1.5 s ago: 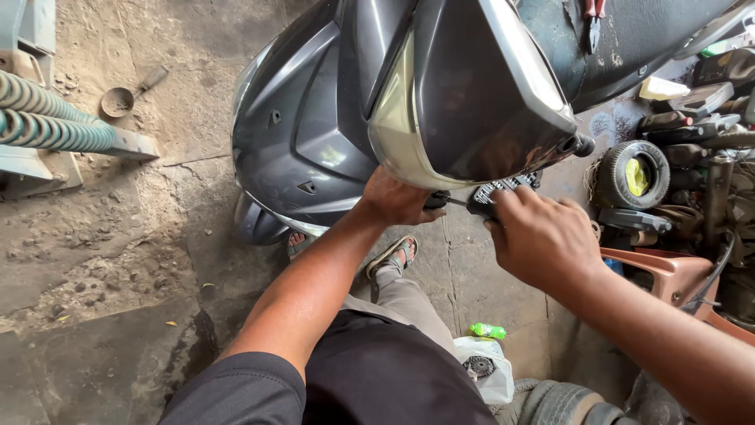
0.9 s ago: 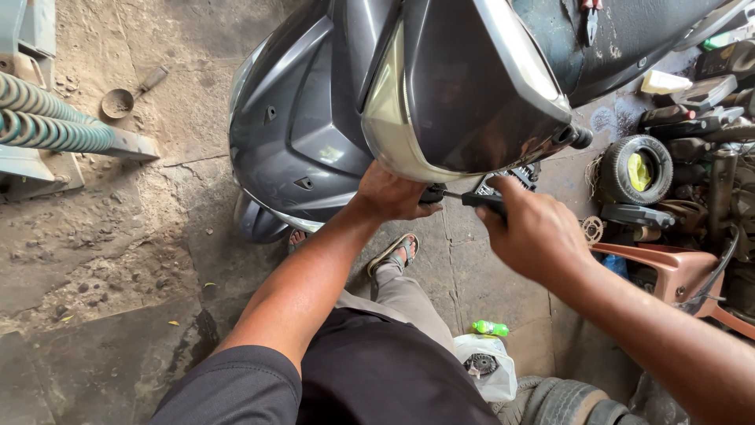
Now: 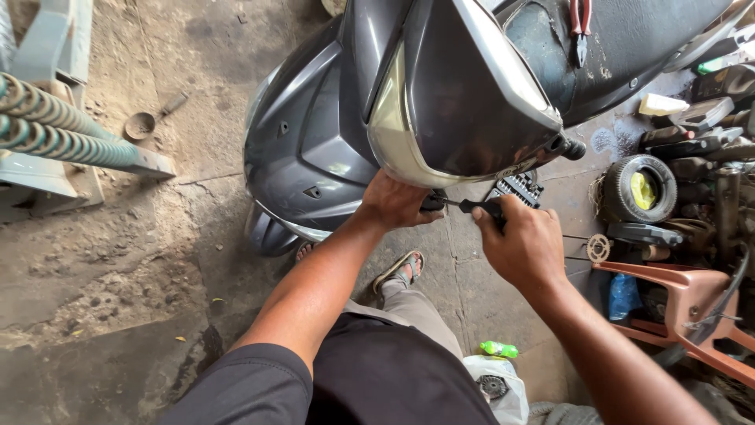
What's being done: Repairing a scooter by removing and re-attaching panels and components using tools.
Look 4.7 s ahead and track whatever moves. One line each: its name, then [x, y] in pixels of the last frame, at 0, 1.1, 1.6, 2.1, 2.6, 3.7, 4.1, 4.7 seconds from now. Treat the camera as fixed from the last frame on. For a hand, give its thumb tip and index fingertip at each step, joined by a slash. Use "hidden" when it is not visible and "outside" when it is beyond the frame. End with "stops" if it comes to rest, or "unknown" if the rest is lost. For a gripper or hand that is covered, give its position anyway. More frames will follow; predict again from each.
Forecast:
black-handled screwdriver: [477, 207] [502, 316] [503, 344] [484, 317] [462, 261] hidden hidden hidden
left hand: [439, 219]/[439, 172] [254, 195]/[264, 212] [268, 175]/[272, 189] [385, 217]/[345, 175] [374, 208]/[349, 213] [228, 354]/[214, 344] unknown
right hand: [476, 209]/[491, 216] [503, 313]/[504, 315] [506, 344]/[515, 342] [493, 316]/[494, 316] [481, 250]/[477, 246] [404, 171]/[404, 169] [395, 162]/[395, 160] [377, 140]/[385, 137]

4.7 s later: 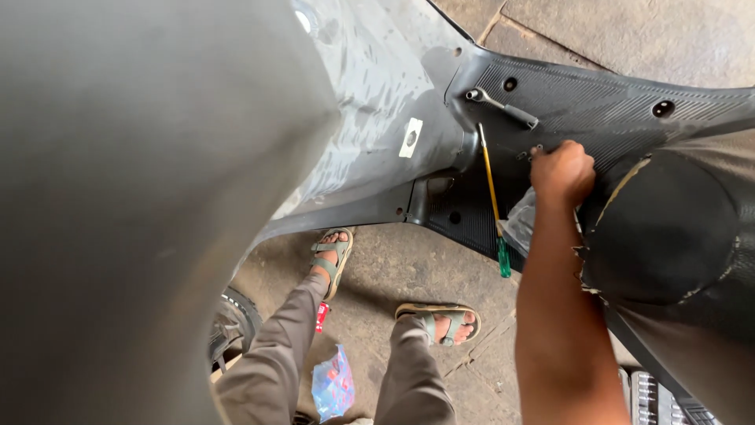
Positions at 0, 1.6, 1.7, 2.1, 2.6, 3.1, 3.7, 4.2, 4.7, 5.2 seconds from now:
black-handled screwdriver: hidden hidden hidden hidden outside [163, 255] [190, 201] [207, 165] hidden hidden
scooter handlebar with headlight and speedometer: hidden hidden hidden hidden hidden hidden hidden [317, 75] outside outside
left hand: [53, 347]/[89, 316] [221, 311]/[253, 297] [155, 272]/[187, 274] outside [19, 65]/[23, 69] outside unknown

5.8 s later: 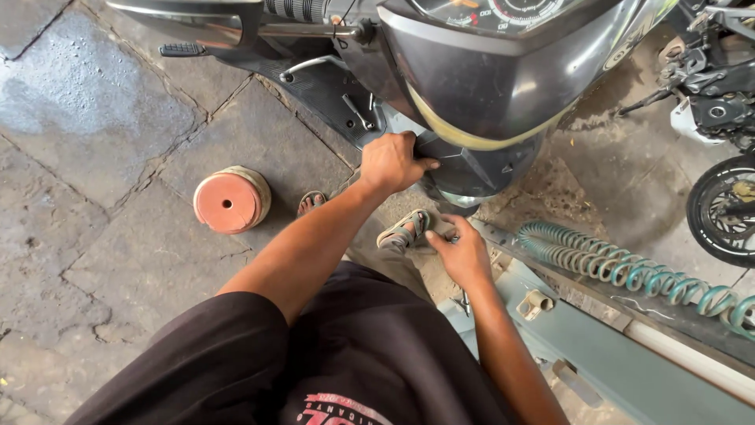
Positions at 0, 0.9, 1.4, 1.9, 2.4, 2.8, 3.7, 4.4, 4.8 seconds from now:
black-handled screwdriver: [462, 289] [459, 277] [457, 269] [422, 278] [407, 276] [401, 275] [398, 292] [405, 291] [409, 290]
small metal clip: hidden [423, 228] [430, 224] [399, 230] [388, 228] [388, 222] hidden hidden [382, 239]
left hand: [437, 165]/[408, 155] [409, 222]/[438, 214] [411, 229]/[435, 206] [391, 225]/[416, 203] [380, 226]/[401, 196] [383, 222]/[403, 188] [365, 209]/[395, 199] [376, 220]/[401, 222] [373, 228]/[387, 233]
right hand: [427, 235]/[444, 216] [426, 235]/[426, 223] [435, 227]/[433, 224] [403, 236]/[404, 233] [393, 234]/[394, 231] [390, 229]/[385, 227] [362, 236]/[369, 229] [367, 247]/[373, 239] [380, 248]/[388, 243]

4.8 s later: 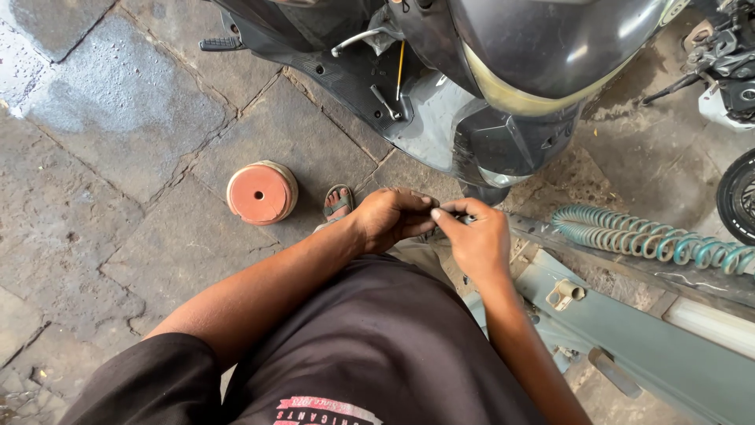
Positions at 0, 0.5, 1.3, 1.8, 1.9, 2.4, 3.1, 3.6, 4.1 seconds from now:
black-handled screwdriver: [465, 254] [457, 255] [487, 235] [475, 217] [473, 214] [462, 197] [500, 182] [488, 173] [484, 169]
small metal clip: [434, 207] [438, 203] [460, 189] [454, 153] [450, 149] [468, 151] [486, 130] [476, 114] [475, 112]
left hand: [424, 198]/[436, 203] [430, 204]/[434, 204] [455, 192]/[452, 191] [448, 152]/[444, 154] [443, 149]/[440, 151] [442, 131]/[438, 116] [485, 129]/[460, 118] [479, 130]/[462, 110] [479, 127]/[466, 102]
right hand: [436, 213]/[441, 210] [441, 206]/[438, 203] [466, 194]/[463, 185] [455, 156]/[459, 141] [449, 150]/[451, 140] [470, 154]/[469, 152] [491, 134]/[491, 132] [479, 113]/[477, 116] [477, 111]/[484, 117]

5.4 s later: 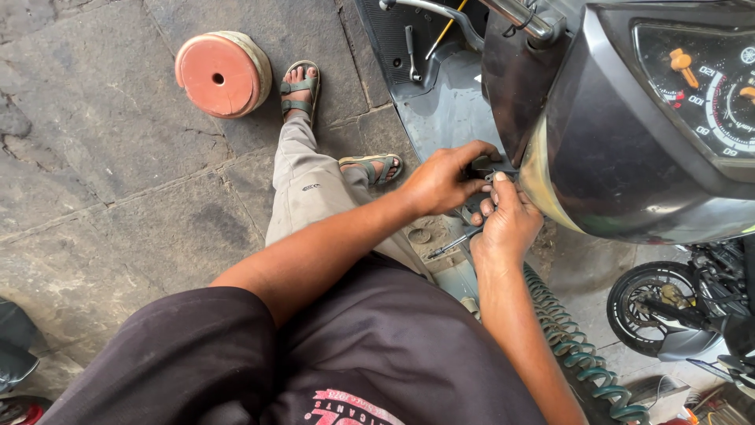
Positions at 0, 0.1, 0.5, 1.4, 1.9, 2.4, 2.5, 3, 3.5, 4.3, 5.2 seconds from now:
black-handled screwdriver: [468, 235] [468, 235] [469, 233] [467, 229] [466, 228] [463, 228] [461, 227] [469, 257] [468, 238] [470, 238] [450, 233]
small metal clip: [491, 176] [489, 177] [490, 174] [495, 169] [495, 169] [491, 168] [492, 168] [504, 207] [492, 189] [492, 192] [487, 187]
left hand: [488, 186]/[497, 152] [483, 189]/[498, 155] [481, 187]/[501, 156] [491, 178]/[502, 165] [487, 178]/[502, 154] [487, 178]/[491, 153] [487, 179]/[491, 153] [499, 195]/[490, 150] [490, 189]/[493, 151] [490, 185]/[492, 154] [483, 178]/[476, 153]
right hand: [498, 174]/[500, 187] [498, 174]/[501, 188] [498, 174]/[501, 186] [497, 173]/[502, 180] [501, 172]/[502, 182] [500, 171]/[501, 185] [501, 172]/[502, 188] [512, 215]/[512, 211] [502, 193]/[500, 191] [497, 198]/[497, 189] [490, 196]/[494, 194]

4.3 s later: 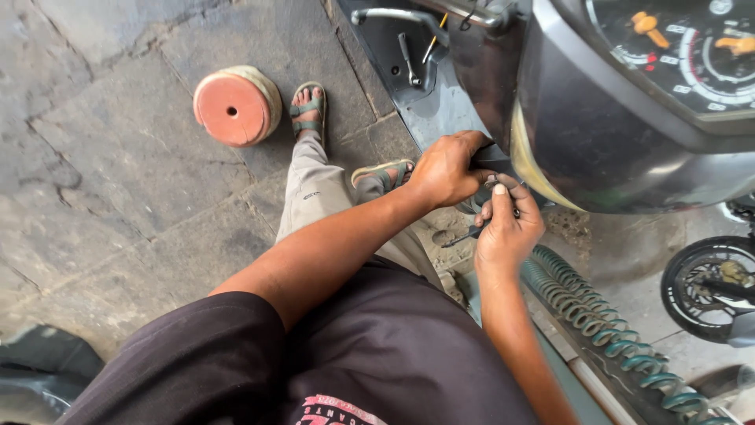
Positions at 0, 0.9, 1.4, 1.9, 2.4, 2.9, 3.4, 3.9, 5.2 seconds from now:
black-handled screwdriver: [475, 230] [456, 228] [455, 226] [459, 225] [459, 226] [463, 229] [447, 248] [438, 253] [460, 240]
small metal clip: [492, 182] [487, 178] [487, 175] [488, 171] [489, 169] [488, 169] [476, 191] [436, 195] [452, 189]
left hand: [490, 176]/[488, 144] [482, 169]/[472, 145] [481, 166]/[480, 149] [483, 164]/[494, 149] [483, 163]/[491, 152] [483, 164]/[494, 152] [479, 166]/[486, 148] [433, 200]/[429, 190] [443, 180]/[436, 183]
right hand: [498, 187]/[497, 178] [491, 186]/[495, 183] [486, 180]/[488, 178] [485, 178]/[487, 176] [487, 175]/[486, 176] [488, 174]/[485, 180] [476, 202]/[476, 201] [437, 202]/[440, 196] [453, 203]/[459, 199]

